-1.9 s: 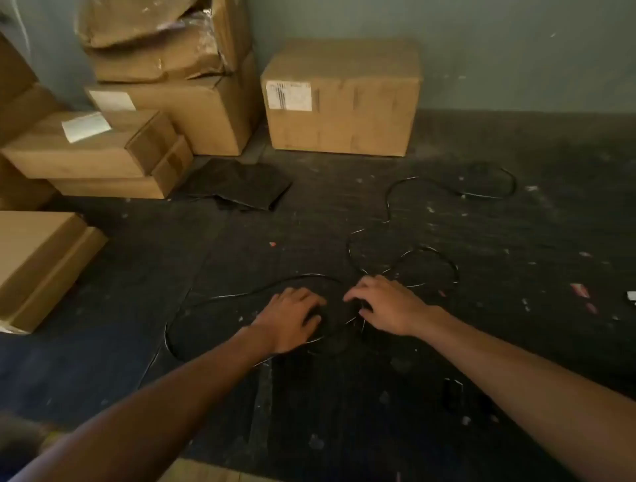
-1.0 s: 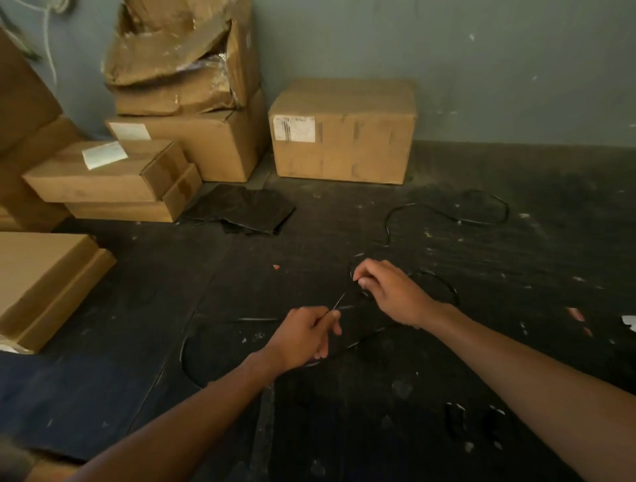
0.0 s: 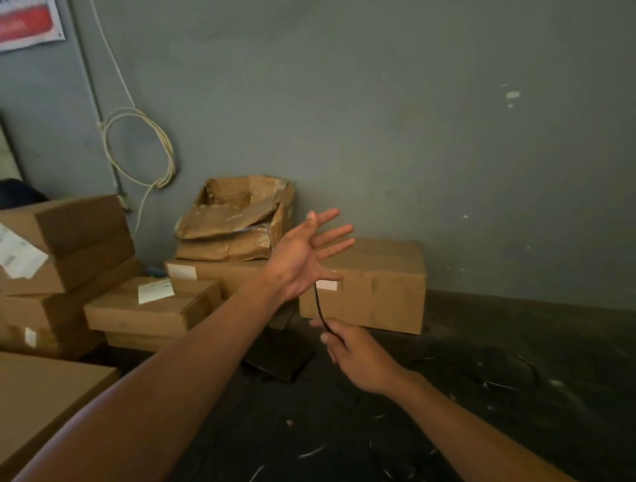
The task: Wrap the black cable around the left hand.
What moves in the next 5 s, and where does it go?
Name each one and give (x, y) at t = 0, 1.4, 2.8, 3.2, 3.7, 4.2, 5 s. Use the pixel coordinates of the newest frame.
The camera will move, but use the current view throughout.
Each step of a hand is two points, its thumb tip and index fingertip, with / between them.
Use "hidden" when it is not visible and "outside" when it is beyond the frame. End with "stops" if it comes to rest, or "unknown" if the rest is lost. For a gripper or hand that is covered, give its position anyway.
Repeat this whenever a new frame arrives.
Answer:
black cable: (321, 313) (314, 268) (316, 295) (305, 252) (286, 248) (283, 265) (318, 296)
left hand: (316, 214)/(342, 213) (327, 238)/(368, 230) (327, 283)/(366, 287) (320, 223)/(367, 210) (293, 208)/(329, 197) (290, 231)/(320, 224) (334, 272)/(369, 273)
right hand: (322, 334)/(307, 319) (333, 292)/(317, 288) (330, 233)/(344, 238) (333, 280)/(321, 279) (274, 344)/(268, 342) (280, 306)/(302, 322) (339, 232)/(339, 236)

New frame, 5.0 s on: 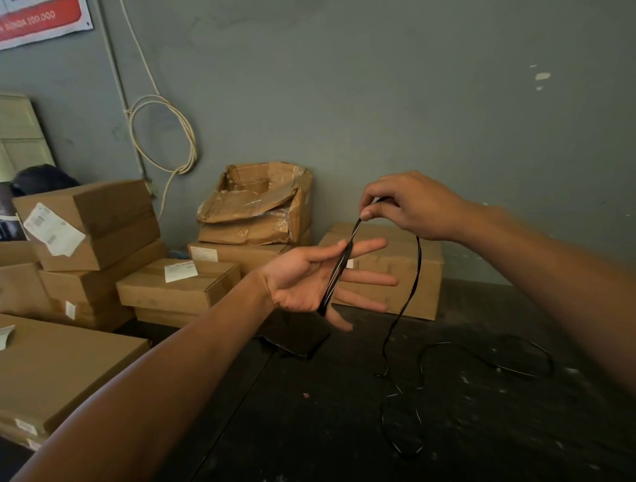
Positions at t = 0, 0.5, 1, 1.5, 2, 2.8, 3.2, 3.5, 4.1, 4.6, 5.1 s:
black cable: (338, 273) (342, 254) (315, 249) (316, 252) (329, 288) (351, 258) (326, 253) (328, 263) (343, 305) (358, 294) (340, 247)
left hand: (355, 249)/(388, 251) (364, 225)/(408, 220) (326, 212)/(360, 207) (323, 215)/(352, 210) (343, 262)/(373, 266) (366, 223)/(410, 218) (330, 216)/(358, 208) (331, 227)/(358, 221) (360, 279)/(388, 284) (379, 268)/(423, 272) (355, 211)/(392, 204)
right hand: (360, 211)/(359, 216) (367, 270)/(353, 263) (316, 325)/(301, 314) (329, 301)/(327, 305) (356, 227)/(362, 228) (346, 316)/(329, 308) (324, 336)/(321, 340) (337, 307)/(349, 320) (376, 235)/(376, 239) (386, 252)/(376, 261) (334, 336)/(322, 329)

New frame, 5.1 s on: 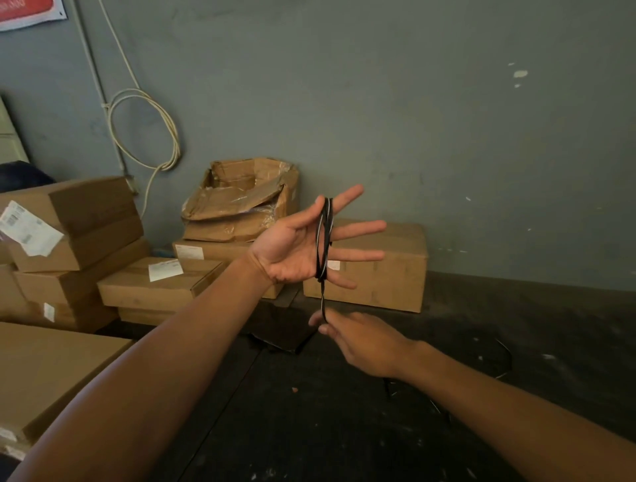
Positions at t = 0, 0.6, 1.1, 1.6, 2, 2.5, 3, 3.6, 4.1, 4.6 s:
black cable: (324, 241) (317, 258) (334, 281) (350, 301) (353, 268) (320, 213) (300, 254) (326, 286) (341, 306) (339, 251)
left hand: (338, 205)/(374, 197) (323, 221)/(350, 218) (346, 251)/(371, 259) (372, 278)/(403, 287) (373, 236)/(421, 235) (323, 176)/(359, 165) (291, 220)/(316, 214) (328, 254)/(352, 257) (360, 279)/(391, 288) (351, 217)/(396, 213)
right hand: (320, 329)/(308, 323) (315, 296)/(328, 308) (349, 248)/(362, 248) (387, 235)/(384, 233) (366, 280)/(357, 275) (325, 327)/(327, 338) (316, 315)/(335, 330) (340, 252)/(351, 253) (362, 247)/(372, 244) (356, 270)/(342, 256)

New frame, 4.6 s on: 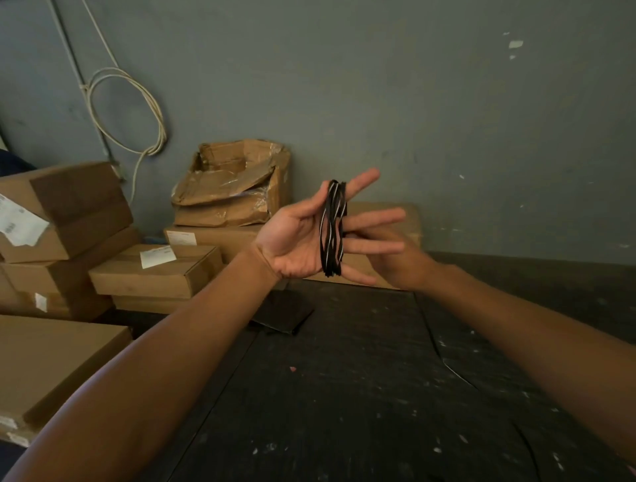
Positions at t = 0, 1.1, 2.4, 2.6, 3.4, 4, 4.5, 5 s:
black cable: (332, 229) (312, 219) (347, 259) (348, 252) (325, 247) (341, 280) (349, 263) (332, 237)
left hand: (344, 192)/(389, 187) (301, 183)/(326, 177) (364, 226)/(409, 226) (364, 219)/(411, 216) (331, 211)/(365, 210) (358, 249)/(392, 254) (367, 230)/(412, 232) (340, 202)/(378, 197)
right hand: (350, 248)/(336, 234) (326, 261)/(332, 271) (354, 264)/(340, 253) (347, 279)/(334, 275) (325, 290)/(331, 296) (376, 202)/(372, 204) (369, 271)/(353, 260) (326, 324)/(316, 329)

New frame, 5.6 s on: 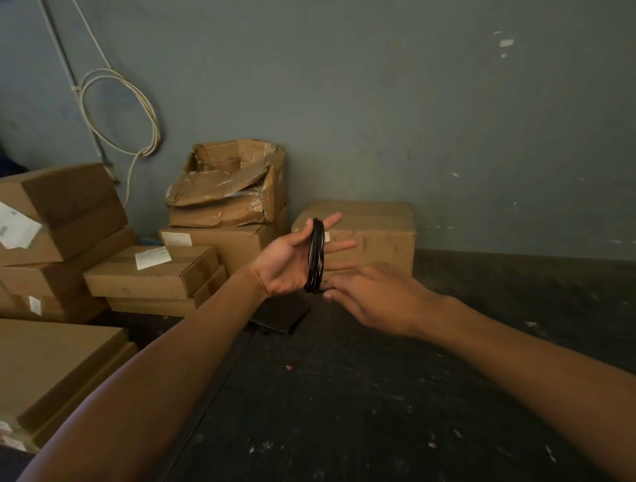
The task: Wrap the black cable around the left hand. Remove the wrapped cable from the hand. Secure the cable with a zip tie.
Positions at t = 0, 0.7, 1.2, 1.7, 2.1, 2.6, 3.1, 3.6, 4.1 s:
black cable: (315, 256) (337, 291) (342, 297) (353, 296) (367, 322) (379, 388) (389, 467) outside (387, 480)
black tie strap with metal buckle: hidden hidden hidden hidden hidden outside outside (428, 480) (404, 438)
left hand: (316, 221)/(341, 220) (356, 259)/(387, 274) (355, 264)/(354, 298) (354, 256)/(362, 273) (361, 292)/(369, 305) (370, 355)/(375, 369) (383, 434)/(390, 451) (379, 448)/(388, 465) (391, 442)/(402, 458)
right hand: (324, 292)/(323, 295) (348, 263)/(355, 250) (361, 272)/(364, 265) (363, 271)/(364, 266) (365, 284)/(373, 281) (398, 370)/(396, 343) outside outside/(426, 471) (405, 463)/(395, 429)

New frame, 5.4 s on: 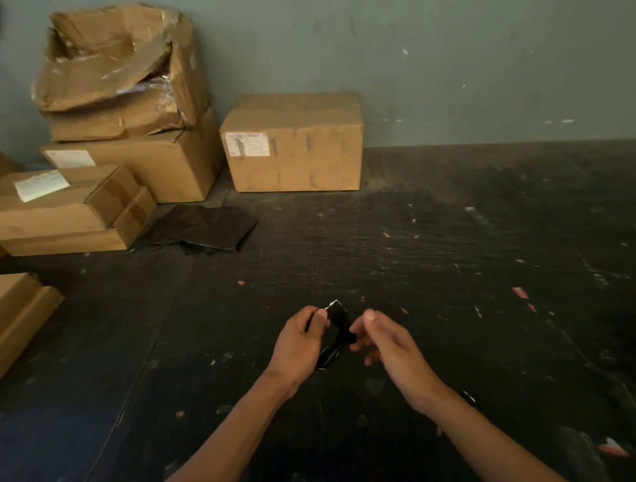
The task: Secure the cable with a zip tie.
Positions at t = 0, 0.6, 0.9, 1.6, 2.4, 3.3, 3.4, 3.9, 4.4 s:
black cable: (328, 341) (335, 318) (330, 319) (331, 339) (325, 314) (328, 317) (325, 314) (339, 314) (338, 322)
black tie strap with metal buckle: (339, 316) (349, 312) (343, 307) (338, 315) (340, 298) (336, 311) (334, 315) (335, 300) (331, 304)
left hand: (322, 310)/(332, 323) (335, 309)/(345, 315) (331, 302)/(338, 308) (326, 304)/(337, 316) (320, 285)/(328, 294) (320, 298)/(330, 304) (314, 294)/(324, 303) (328, 308)/(338, 314) (330, 313)/(334, 323)
right hand: (363, 313)/(347, 332) (351, 299)/(342, 311) (347, 311)/(349, 307) (345, 327)/(344, 330) (344, 308)/(352, 320) (336, 324)/(331, 325) (335, 329)/(331, 330) (331, 315)/(328, 318) (334, 322)/(323, 320)

